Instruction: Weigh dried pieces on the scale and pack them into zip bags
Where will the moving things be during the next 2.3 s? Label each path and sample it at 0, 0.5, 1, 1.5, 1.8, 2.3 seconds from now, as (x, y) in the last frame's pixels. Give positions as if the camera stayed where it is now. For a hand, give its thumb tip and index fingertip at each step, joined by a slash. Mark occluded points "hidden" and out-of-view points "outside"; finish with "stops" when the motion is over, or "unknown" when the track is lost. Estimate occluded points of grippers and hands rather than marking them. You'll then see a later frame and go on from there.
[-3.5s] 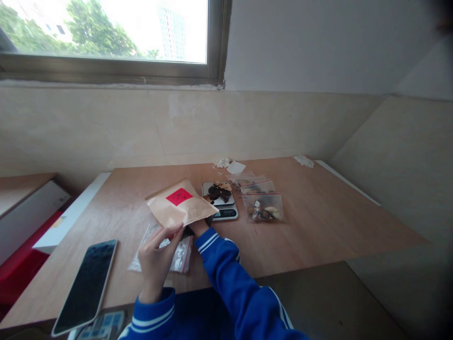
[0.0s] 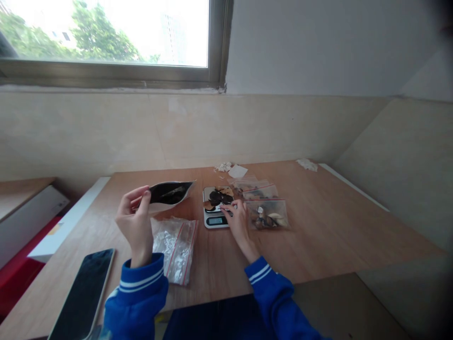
kraft paper pouch with red label: (168, 196) (172, 200) (173, 204) (176, 204) (176, 205) (178, 209)
left hand: (149, 192)/(148, 189) (152, 199)/(151, 196) (156, 213)/(154, 208) (156, 209)/(152, 205) (156, 210)/(153, 206) (164, 222)/(162, 215)
right hand: (224, 207)/(221, 207) (225, 212)/(220, 205) (234, 244)/(223, 239) (234, 244)/(225, 234) (233, 242)/(226, 232) (222, 249)/(212, 239)

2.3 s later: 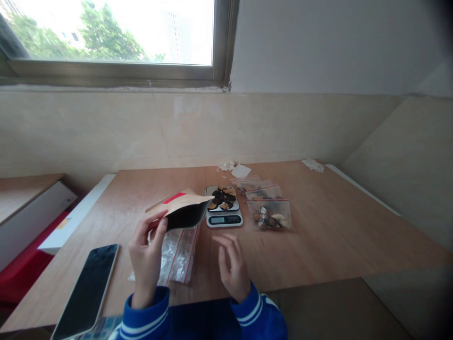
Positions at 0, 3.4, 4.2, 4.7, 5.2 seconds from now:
kraft paper pouch with red label: (180, 207) (183, 222) (183, 213) (178, 205) (184, 204)
left hand: (166, 220)/(164, 213) (187, 260)/(190, 253) (177, 252)/(175, 244) (153, 230)/(150, 225) (162, 206)/(158, 201)

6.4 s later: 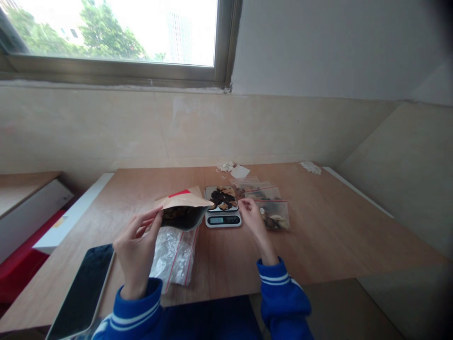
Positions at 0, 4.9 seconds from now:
kraft paper pouch with red label: (183, 207) (181, 219)
left hand: (163, 214)/(159, 209) (177, 260)/(176, 254)

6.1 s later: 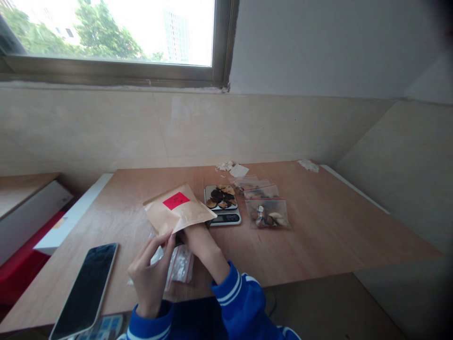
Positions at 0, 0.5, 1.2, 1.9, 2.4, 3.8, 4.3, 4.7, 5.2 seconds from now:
kraft paper pouch with red label: (178, 210) (176, 200) (166, 190) (170, 191) (173, 194) (183, 207) (183, 206) (182, 206) (184, 199)
small brown dried piece: hidden (217, 218) (214, 187) hidden hidden hidden hidden hidden hidden
dark dried slice: hidden hidden hidden (235, 203) (208, 187) hidden hidden hidden hidden
left hand: (174, 240)/(171, 236) (161, 205)/(157, 203) (129, 192)/(147, 185) (147, 191)/(150, 192) (156, 193)/(153, 194) (169, 218)/(167, 220) (183, 227)/(184, 227) (182, 227)/(182, 226) (169, 200)/(167, 202)
right hand: (166, 225)/(163, 210) (213, 220)/(212, 221) (218, 186)/(216, 188) (237, 204)/(238, 203) (212, 187)/(209, 186) (190, 229)/(189, 236) unknown

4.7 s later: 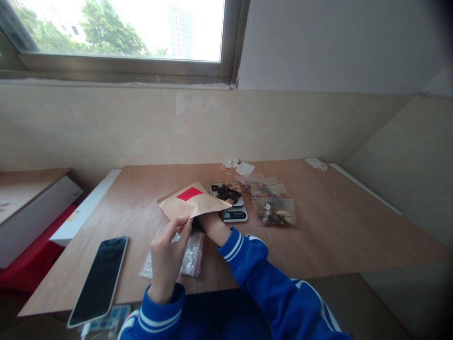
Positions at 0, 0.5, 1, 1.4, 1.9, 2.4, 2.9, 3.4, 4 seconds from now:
kraft paper pouch with red label: (193, 202) (194, 195) (187, 187) (181, 184) (173, 178) stops
left hand: (192, 222)/(192, 222) (179, 196)/(177, 198) (172, 182)/(170, 184) (157, 174)/(160, 177) (165, 192)/(156, 191) (168, 198)/(156, 195) (169, 206)/(155, 201) (170, 211)/(157, 207) (168, 208)/(158, 202)

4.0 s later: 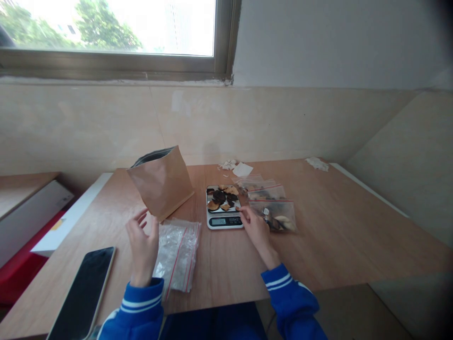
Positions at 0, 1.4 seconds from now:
kraft paper pouch with red label: (162, 182) (188, 196)
dark dried slice: (238, 206) (210, 170)
left hand: (157, 216)/(147, 210) (168, 203)/(169, 201)
right hand: (242, 214)/(240, 211) (210, 177)/(213, 175)

